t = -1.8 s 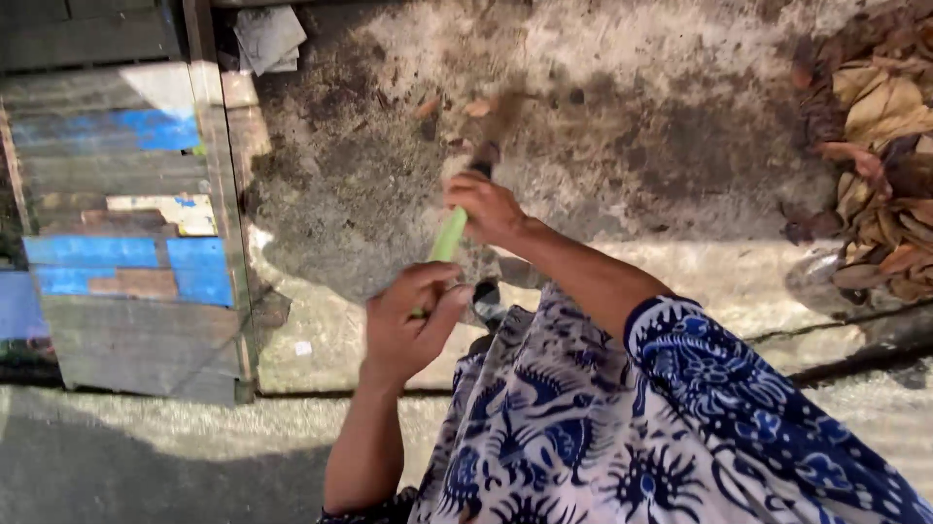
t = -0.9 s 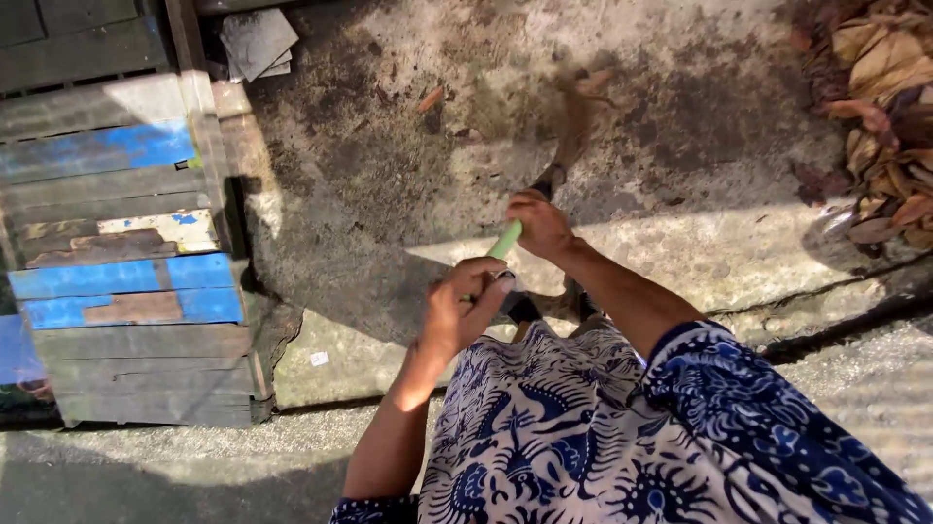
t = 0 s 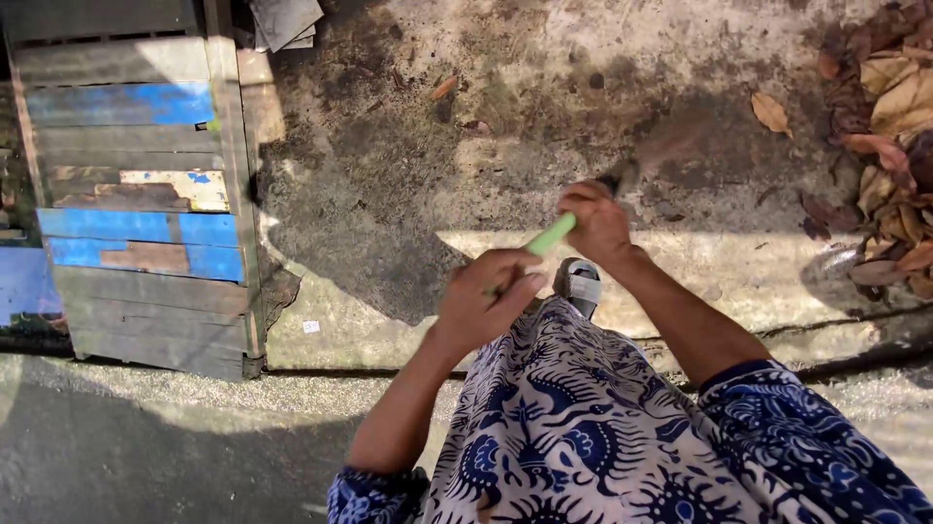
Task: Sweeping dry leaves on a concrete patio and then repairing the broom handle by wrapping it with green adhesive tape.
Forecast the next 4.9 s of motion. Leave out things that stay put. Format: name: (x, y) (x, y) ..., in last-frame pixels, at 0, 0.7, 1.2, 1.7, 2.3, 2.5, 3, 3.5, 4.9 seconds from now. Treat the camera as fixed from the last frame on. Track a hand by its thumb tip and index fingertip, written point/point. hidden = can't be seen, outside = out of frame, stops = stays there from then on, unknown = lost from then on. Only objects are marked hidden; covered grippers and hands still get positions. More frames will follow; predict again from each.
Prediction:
stick broom with green handle: (595, 201) (414, 199) (292, 160) (206, 144) (297, 146) (271, 153) (387, 170) (488, 196) (617, 223)
left hand: (541, 282)/(536, 260) (344, 275)/(337, 259) (240, 234)/(224, 218) (104, 251)/(77, 241) (206, 245)/(189, 225) (203, 267)/(176, 242) (312, 274)/(300, 254) (410, 274)/(410, 254) (566, 319)/(565, 303)
right hand: (564, 220)/(563, 216) (417, 232)/(410, 226) (322, 191)/(315, 183) (250, 181)/(234, 167) (331, 182)/(317, 164) (310, 179)/(294, 164) (393, 199)/(384, 184) (467, 227)/(460, 207) (572, 245)/(572, 239)

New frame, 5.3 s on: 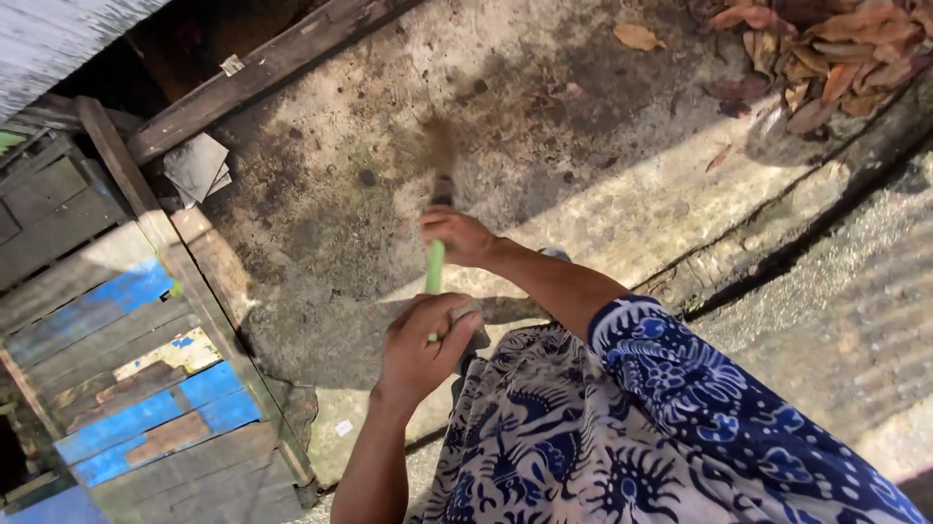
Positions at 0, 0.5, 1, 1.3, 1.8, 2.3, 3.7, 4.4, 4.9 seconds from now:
stick broom with green handle: (440, 215) (473, 207) (569, 199) (521, 229) (569, 190) (510, 172) (521, 218) (917, 293) (680, 204)
pile of dry brown leaves: (816, 58) (816, 58) (816, 58) (816, 58) (710, 43) (685, 22) (662, 71) (742, 30) (684, 33)
left hand: (476, 323)/(462, 300) (505, 387)/(487, 355) (571, 312)/(563, 288) (558, 376)/(537, 338) (558, 338)/(544, 301) (501, 247)/(490, 220) (509, 228)/(523, 181) (881, 275)/outside (677, 232)/(698, 200)
right hand: (433, 252)/(428, 247) (465, 236)/(462, 233) (560, 235)/(555, 231) (508, 269)/(508, 260) (555, 223)/(547, 216) (505, 189)/(500, 189) (491, 285)/(508, 281) unknown

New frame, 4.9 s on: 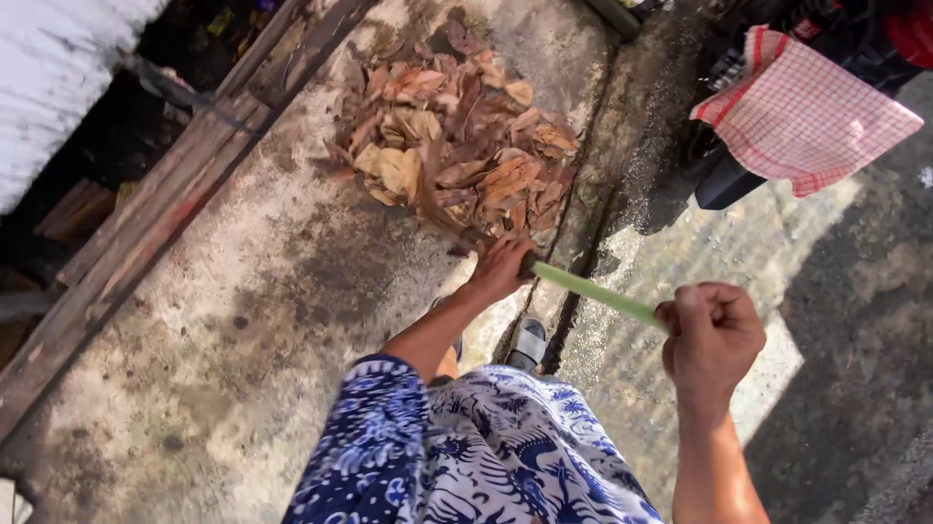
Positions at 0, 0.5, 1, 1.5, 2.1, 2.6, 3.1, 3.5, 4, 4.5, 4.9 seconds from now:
stick broom with green handle: (518, 262) (673, 225) (495, 271) (452, 238) (487, 204) (477, 203) (445, 235) (498, 170) (415, 242) (389, 264) (389, 283)
pile of dry brown leaves: (455, 143) (425, 150) (405, 156) (393, 154) (370, 181) (365, 164) (388, 159) (356, 177) (368, 173) (360, 197) (313, 236)
left hand: (534, 279)/(536, 249) (667, 213)/(688, 203) (518, 271)/(518, 257) (480, 242)/(482, 221) (525, 205)/(533, 190) (510, 206)/(522, 189) (468, 237)/(482, 218) (531, 166)/(547, 151) (445, 239)/(455, 226) (436, 262)/(434, 243) (448, 276)/(437, 247)
right hand: (696, 293)/(695, 298) (919, 370)/(921, 392) (669, 300)/(671, 322) (546, 230)/(546, 222) (594, 202)/(591, 212) (598, 223)/(595, 235) (504, 250)/(507, 250) (625, 208)/(621, 209) (488, 293)/(485, 274) (444, 263)/(448, 274) (446, 331)/(451, 333)

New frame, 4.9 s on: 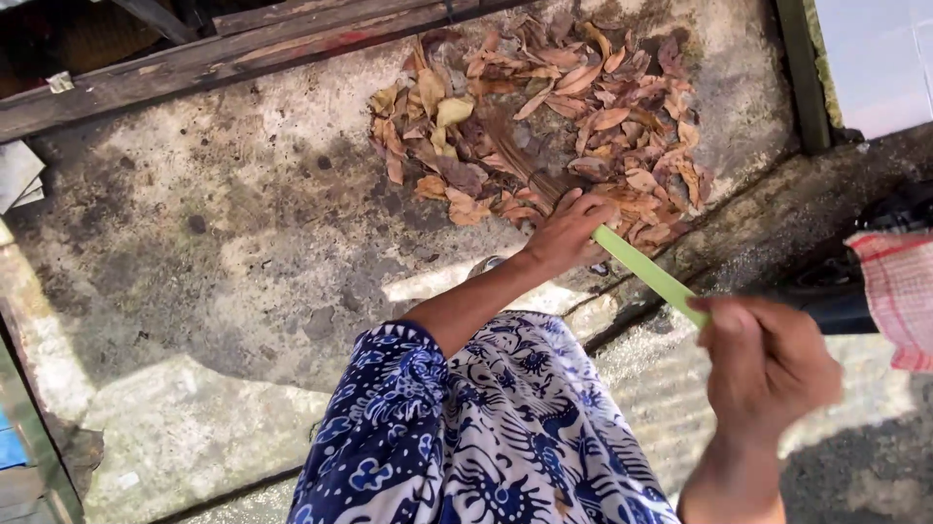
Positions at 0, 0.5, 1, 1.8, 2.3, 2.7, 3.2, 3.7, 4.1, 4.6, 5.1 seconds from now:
stick broom with green handle: (586, 223) (568, 253) (487, 269) (465, 292) (438, 310) (394, 313) (383, 296) (398, 311) (375, 336) (309, 338) (326, 288)
pile of dry brown leaves: (542, 134) (545, 150) (538, 153) (493, 172) (485, 194) (461, 181) (455, 185) (468, 201) (463, 186) (463, 186) (441, 167)
left hand: (595, 248)/(607, 217) (574, 252)/(598, 242) (503, 271)/(513, 259) (494, 278)/(516, 274) (476, 295)/(496, 286) (429, 295)/(447, 286) (424, 273)/(443, 270) (444, 294)/(462, 281) (423, 328)/(435, 300) (369, 334)/(377, 323) (388, 285)/(398, 284)
right hand: (733, 308)/(725, 311) (708, 351)/(698, 347) (579, 346)/(577, 343) (553, 400)/(554, 405) (536, 430)/(538, 429) (465, 375)/(471, 381) (424, 377)/(431, 379) (438, 434)/(443, 428) (445, 478)/(443, 472) (337, 444)/(340, 441) (306, 445)/(323, 444)

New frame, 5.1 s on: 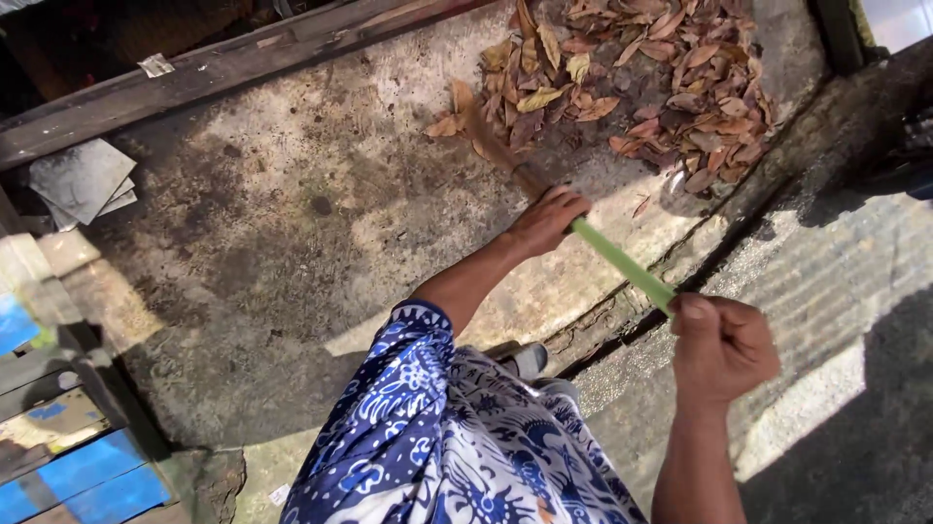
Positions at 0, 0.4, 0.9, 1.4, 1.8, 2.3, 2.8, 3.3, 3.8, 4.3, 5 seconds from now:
stick broom with green handle: (563, 210) (571, 221) (526, 216) (460, 234) (457, 236) (338, 273) (336, 276) (434, 258) (489, 239) (572, 244) (659, 235)
pile of dry brown leaves: (634, 80) (591, 108) (591, 108) (591, 108) (591, 108) (591, 108) (591, 108) (591, 108) (591, 108) (591, 108) (676, 125)
left hand: (572, 218)/(588, 211) (577, 230)/(597, 222) (529, 231)/(544, 208) (463, 242)/(480, 223) (469, 233)/(488, 217) (372, 272)/(374, 247) (370, 279)/(373, 254) (451, 266)/(462, 250) (489, 251)/(505, 242) (550, 255)/(572, 250) (646, 263)/(656, 249)
right hand: (702, 301)/(695, 307) (802, 330)/(789, 338) (728, 258)/(714, 272) (594, 248)/(595, 251) (641, 282)/(631, 286) (459, 295)/(463, 297) (457, 284)/(458, 290) (564, 283)/(563, 289) (612, 287)/(610, 292) (700, 322)/(691, 329) (812, 318)/(805, 328)

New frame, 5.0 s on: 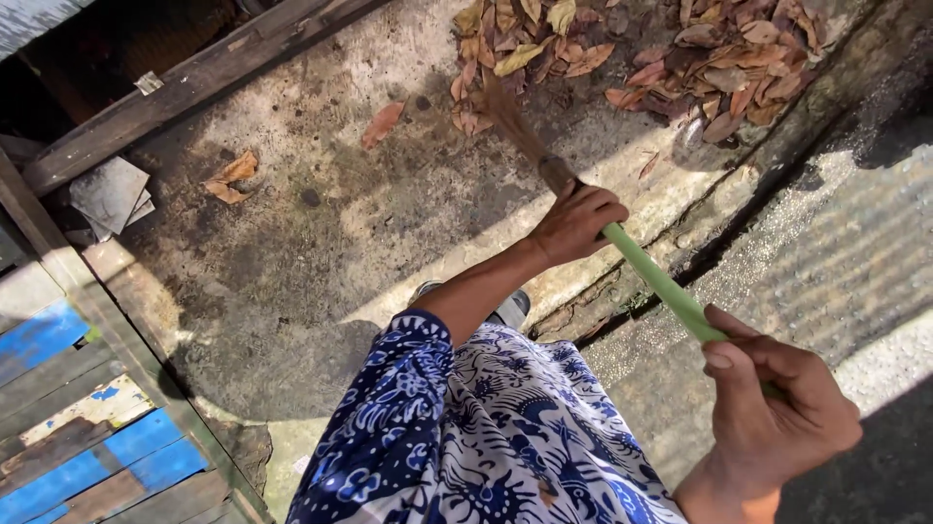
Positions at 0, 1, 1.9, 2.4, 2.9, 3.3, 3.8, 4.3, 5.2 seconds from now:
stick broom with green handle: (595, 215) (485, 232) (434, 222) (355, 265) (401, 307) (437, 281) (398, 311) (330, 339) (309, 341)
pile of dry brown leaves: (649, 58) (587, 74) stops
left hand: (613, 238)/(622, 221) (508, 245)/(518, 230) (467, 216)/(483, 214) (400, 255)/(406, 242) (440, 290)/(448, 282) (472, 260)/(484, 267) (433, 297)/(441, 289) (386, 316)/(388, 308) (365, 319)/(369, 306)
right hand: (725, 338)/(721, 348) (616, 317)/(615, 319) (558, 316)/(563, 324) (459, 339)/(462, 341) (475, 363)/(487, 366) (569, 411)/(576, 413) (464, 359)/(475, 361) (376, 389)/(385, 388) (375, 393)/(383, 389)

